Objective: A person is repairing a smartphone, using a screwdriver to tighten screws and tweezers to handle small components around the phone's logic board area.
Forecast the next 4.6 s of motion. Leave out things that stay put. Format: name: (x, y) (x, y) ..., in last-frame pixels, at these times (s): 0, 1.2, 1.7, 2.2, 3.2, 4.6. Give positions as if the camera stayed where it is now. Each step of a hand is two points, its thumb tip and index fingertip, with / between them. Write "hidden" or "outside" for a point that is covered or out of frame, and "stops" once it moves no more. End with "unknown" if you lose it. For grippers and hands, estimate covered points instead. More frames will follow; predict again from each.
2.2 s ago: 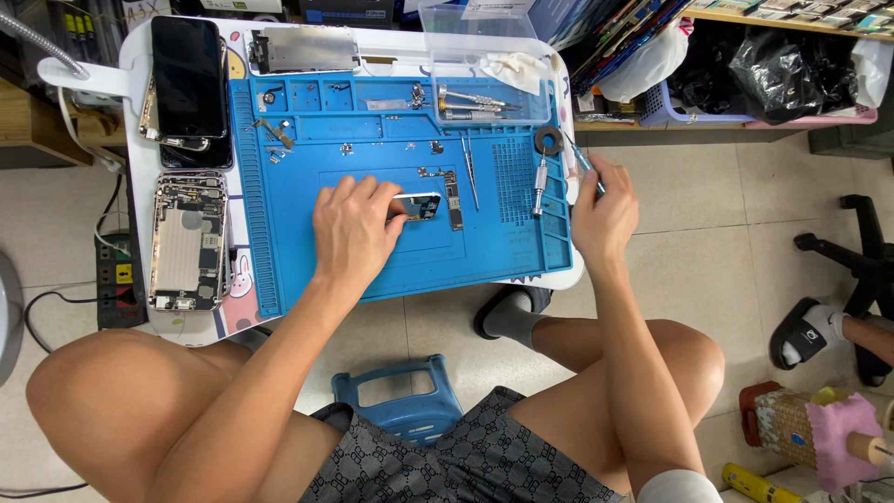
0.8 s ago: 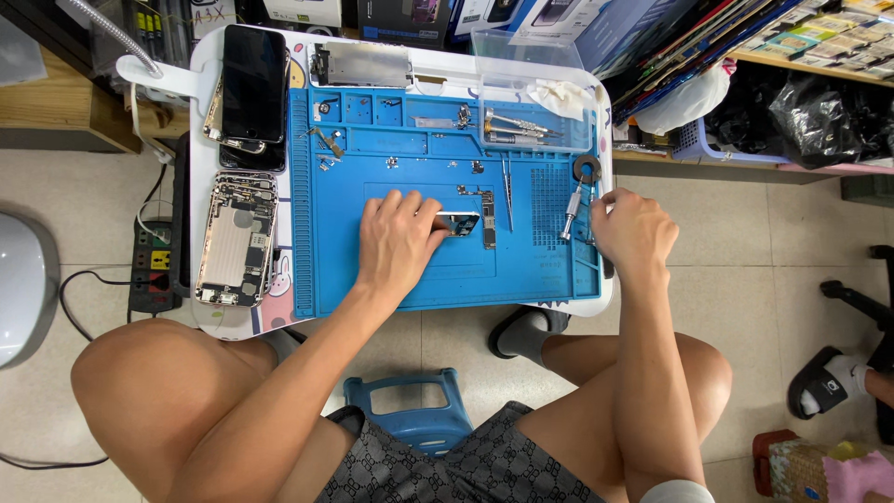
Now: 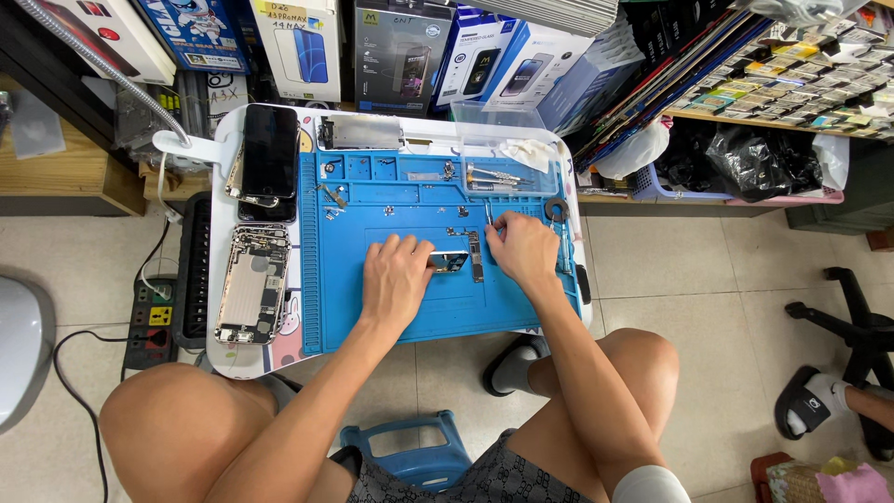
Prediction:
curved metal tweezers: (490, 219) (486, 212) (467, 201) (453, 196) stops
right hand: (494, 230)/(499, 230) (491, 221)/(493, 216) (458, 202)/(459, 196) (450, 195)/(452, 192) (450, 198)/(451, 195) (451, 200)/(448, 200)

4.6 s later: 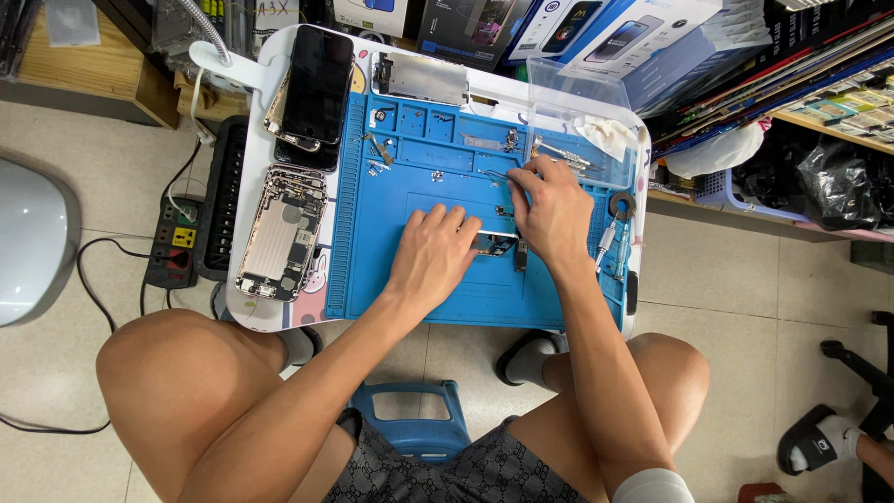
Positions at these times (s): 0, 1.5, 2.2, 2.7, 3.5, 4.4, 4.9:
curved metal tweezers: (513, 180) (501, 242) hidden hidden hidden (498, 260) (498, 266)
left hand: (472, 250)/(471, 233) (441, 239)/(461, 226) (439, 242)/(462, 227) (439, 242)/(461, 227) (444, 244)/(462, 225) (453, 245)/(455, 242) (450, 240)/(450, 247)
right hand: (513, 179)/(510, 178) (503, 246)/(499, 252) (496, 244)/(490, 250) (495, 244)/(489, 249) (493, 244)/(489, 248) (504, 258)/(501, 260) (505, 267)/(503, 263)

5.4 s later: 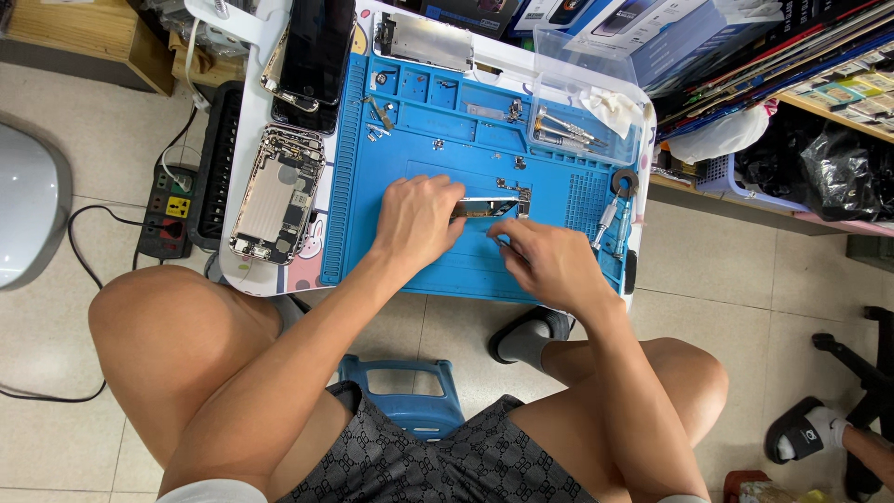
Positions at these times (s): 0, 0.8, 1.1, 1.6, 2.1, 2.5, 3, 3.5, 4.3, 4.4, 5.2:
curved metal tweezers: (506, 243) (610, 158) (595, 165) (565, 151) (557, 145) (554, 143) (554, 143) (554, 144) (553, 165) (552, 178) (547, 194)
left hand: (456, 212)/(455, 212) (472, 209)/(455, 216) (474, 212)/(454, 219) (488, 221)/(467, 206) (480, 224)/(469, 205) (475, 225)/(467, 208) (474, 224)/(467, 208) (472, 223)/(465, 208) (479, 186)/(482, 187) (478, 188)/(483, 178) (479, 191)/(484, 196)
right hand: (508, 250)/(496, 242) (581, 155)/(575, 162) (569, 157)/(568, 155) (547, 139)/(546, 147) (540, 138)/(543, 138) (539, 135)/(541, 137) (539, 134)/(541, 136) (541, 135)/(542, 136) (534, 160)/(521, 167) (535, 175)/(523, 181) (525, 191)/(515, 191)

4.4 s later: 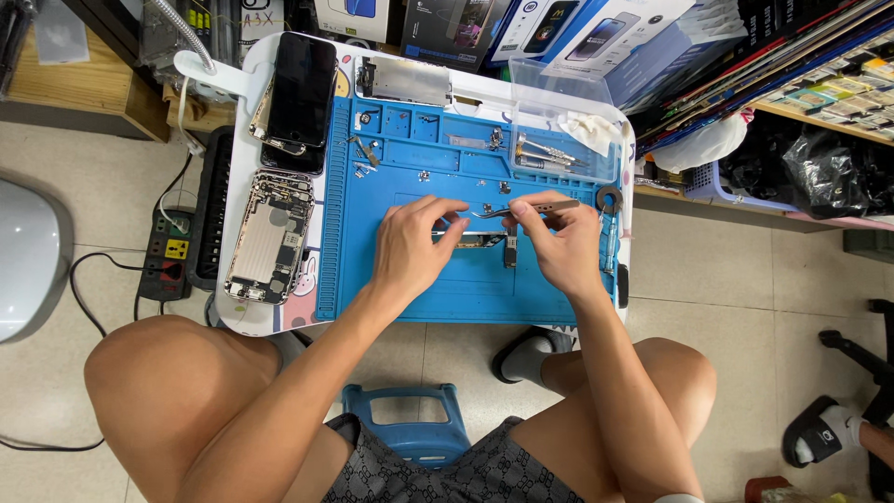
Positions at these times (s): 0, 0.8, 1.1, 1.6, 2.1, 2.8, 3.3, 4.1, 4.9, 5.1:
blue precision screwdriver: (612, 245) (612, 245) (612, 245) (612, 245) (612, 245) (612, 245) (616, 236) (637, 226) (539, 213) (532, 210)
curved metal tweezers: (529, 210) (532, 227) (538, 228) (593, 225) (578, 219) (555, 207) stops
left hand: (463, 219)/(467, 209) (464, 221)/(469, 227) stops
right hand: (516, 203)/(505, 210) (508, 219)/(498, 220) (514, 218)/(505, 220) (570, 210)/(562, 211) (561, 223)/(552, 214) (539, 225)/(536, 210) (609, 226)/(613, 227) (635, 228)/(644, 230) (545, 206)/(527, 206) (530, 204)/(522, 207)

